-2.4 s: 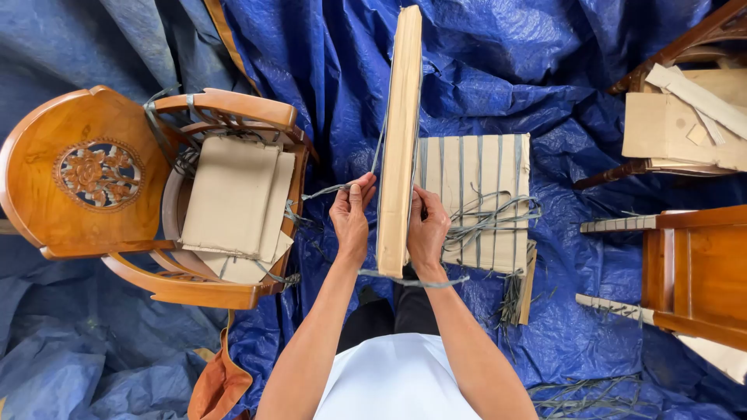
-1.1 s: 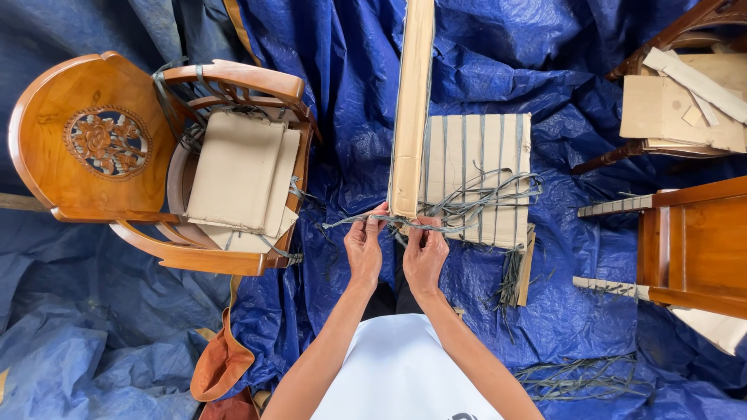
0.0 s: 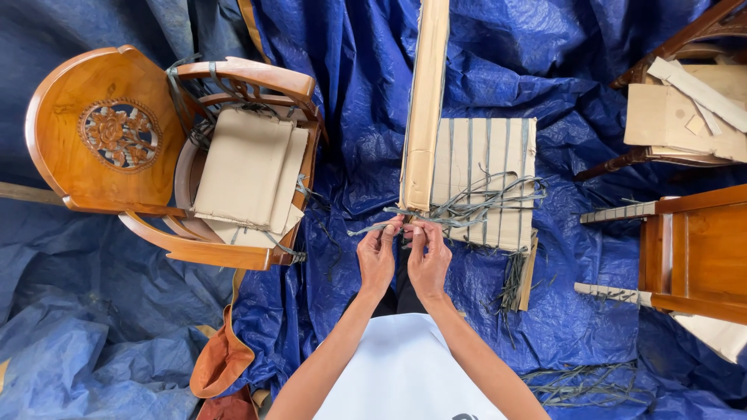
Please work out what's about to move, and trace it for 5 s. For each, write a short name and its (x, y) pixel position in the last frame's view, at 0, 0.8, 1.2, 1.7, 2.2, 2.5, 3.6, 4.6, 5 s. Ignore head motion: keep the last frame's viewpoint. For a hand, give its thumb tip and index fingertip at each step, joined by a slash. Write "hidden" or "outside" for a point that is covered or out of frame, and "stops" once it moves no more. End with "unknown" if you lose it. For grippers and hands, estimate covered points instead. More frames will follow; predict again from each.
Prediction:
left hand: (391, 225)/(400, 223) (393, 230)/(401, 225) (396, 235)/(401, 230) (379, 234)/(391, 234) (387, 236)/(397, 238) (385, 238)/(395, 239) (375, 239)/(378, 230) (387, 237)/(387, 248) (384, 233)/(390, 218)
right hand: (416, 227)/(414, 224) (411, 232)/(411, 225) (410, 226)/(408, 219) (412, 228)/(412, 225) (403, 229)/(403, 223) (404, 230)/(398, 220) (402, 233)/(399, 223) (402, 230)/(405, 226) (403, 234)/(403, 229)

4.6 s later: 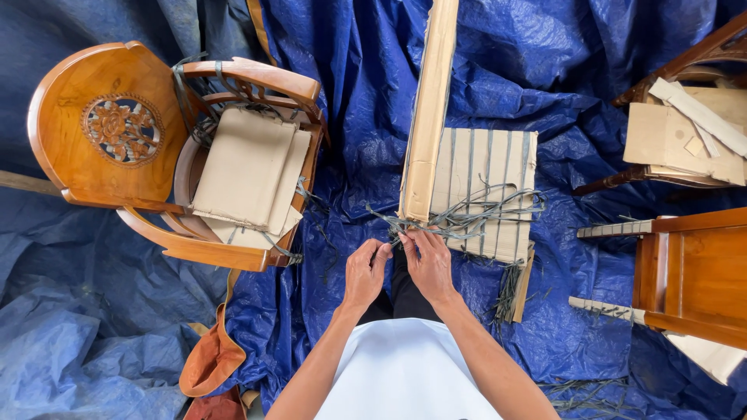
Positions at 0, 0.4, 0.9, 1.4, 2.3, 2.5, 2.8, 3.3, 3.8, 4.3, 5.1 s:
left hand: (388, 244)/(386, 255) (384, 240)/(392, 226) (401, 238)/(403, 229) (403, 230)/(404, 229) (403, 240)/(405, 233) (403, 237)/(405, 230) (405, 236)/(398, 232) (407, 239)/(405, 234) (403, 232)/(408, 239) (388, 231)/(393, 233) (364, 216)/(372, 219)
right hand: (403, 237)/(406, 234) (404, 242)/(404, 237) (413, 243)/(411, 236) (414, 246)/(413, 238) (413, 244)/(414, 237) (414, 243)/(415, 236) (413, 243)/(414, 238) (412, 245)/(414, 236) (411, 248)/(412, 238) (412, 247)/(414, 240) (429, 234)/(425, 234)

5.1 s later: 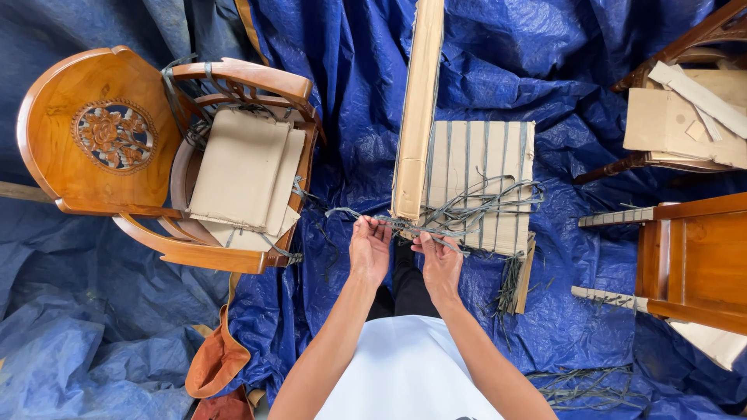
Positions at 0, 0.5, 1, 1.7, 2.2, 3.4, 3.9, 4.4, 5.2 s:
left hand: (359, 218)/(368, 221) (359, 206)/(366, 214) (359, 207)/(367, 214) (360, 199)/(366, 206) (363, 196)/(370, 203) (407, 231)/(404, 231) (403, 227)/(405, 235) (408, 229)/(409, 229) (411, 231)/(408, 231)
right hand: (425, 234)/(422, 234) (438, 227)/(431, 228) (421, 226)/(435, 217) (418, 224)/(417, 236) (421, 227)/(417, 237) (425, 236)/(416, 241) (425, 235)/(417, 240) (418, 241)/(412, 245) (416, 240)/(413, 250)

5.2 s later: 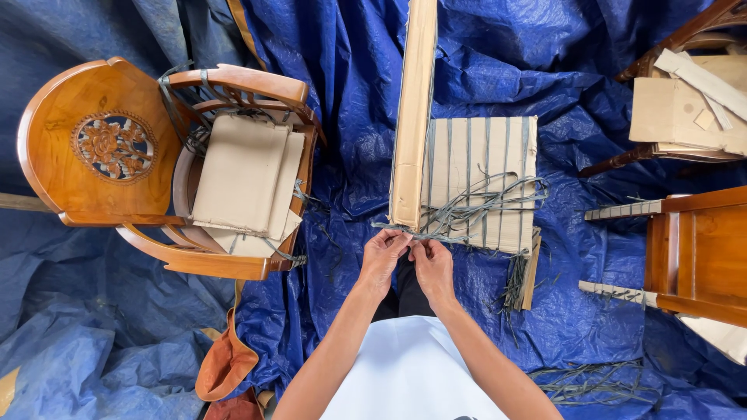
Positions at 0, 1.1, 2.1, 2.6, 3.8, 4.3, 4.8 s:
left hand: (409, 233)/(406, 233) (408, 233)/(402, 232) (409, 236)/(404, 235) (407, 236)/(400, 234) (405, 241)/(401, 238) (397, 235)/(392, 237) (392, 230)/(390, 234)
right hand: (415, 242)/(412, 252) (417, 231)/(415, 237) (415, 234)/(410, 239) (418, 230)/(411, 240) (415, 231)/(406, 244) (423, 229)/(416, 236) (436, 223)/(426, 231)

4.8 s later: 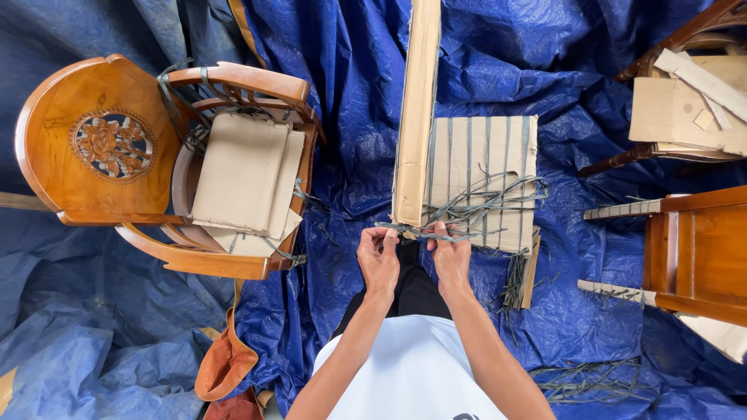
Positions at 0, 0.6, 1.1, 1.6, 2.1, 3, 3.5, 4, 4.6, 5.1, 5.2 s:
gray raffia binding string: (409, 232) (412, 232) (414, 232) (415, 233) (417, 231) (389, 263) (397, 297) (398, 295) (400, 294) (418, 223) (418, 223)
long gray raffia strip: (486, 201) (486, 201) (486, 201) (486, 201) (486, 201) (486, 201) (473, 212) (472, 233) (483, 180) (520, 133) (531, 128)
left hand: (393, 229)/(391, 233) (393, 228)/(389, 231) (395, 229)/(389, 228) (396, 230)/(391, 231) (386, 229)/(388, 232) (354, 250)/(354, 248) (345, 299)/(343, 294) (320, 316)/(335, 308) (349, 287)/(351, 286) (367, 258)/(368, 263) (387, 259)/(388, 259)
right hand: (438, 222)/(427, 231) (442, 217)/(434, 224) (455, 214)/(447, 219) (460, 217)/(453, 221) (470, 224)/(462, 227) (456, 221)/(456, 220) (458, 208)/(457, 211) (457, 226)/(457, 230) (474, 199)/(475, 196) (515, 182)/(516, 175) (513, 196)/(512, 186)

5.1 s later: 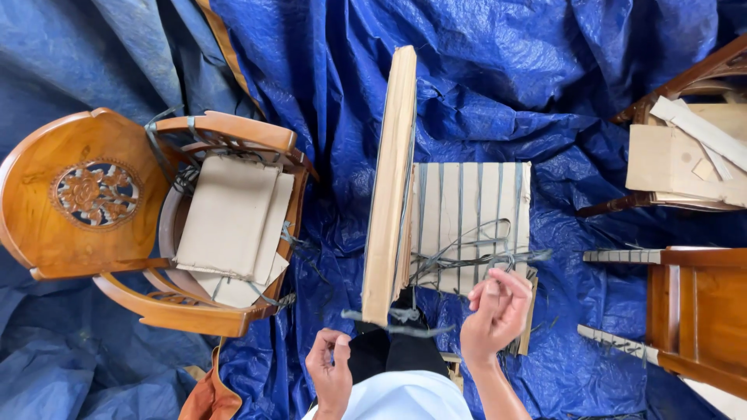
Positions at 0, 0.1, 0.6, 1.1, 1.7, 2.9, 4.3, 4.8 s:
long gray raffia strip: (488, 261) (491, 283) (423, 387) outside (328, 389) (325, 374) (392, 346) (382, 352)
left hand: (344, 337)/(346, 342) (361, 350)/(362, 350) (418, 403)/(421, 384) (325, 358)/(351, 359) (220, 320)/(239, 301) (282, 322)/(304, 327) (271, 317)/(284, 320) (297, 316)/(312, 321)
right hand: (494, 283)/(495, 275) (486, 312)/(486, 299) (396, 392)/(394, 356) (372, 378)/(366, 355) (391, 356)/(399, 362) (377, 349)/(389, 352) (504, 348)/(504, 352) (485, 349)/(491, 318)

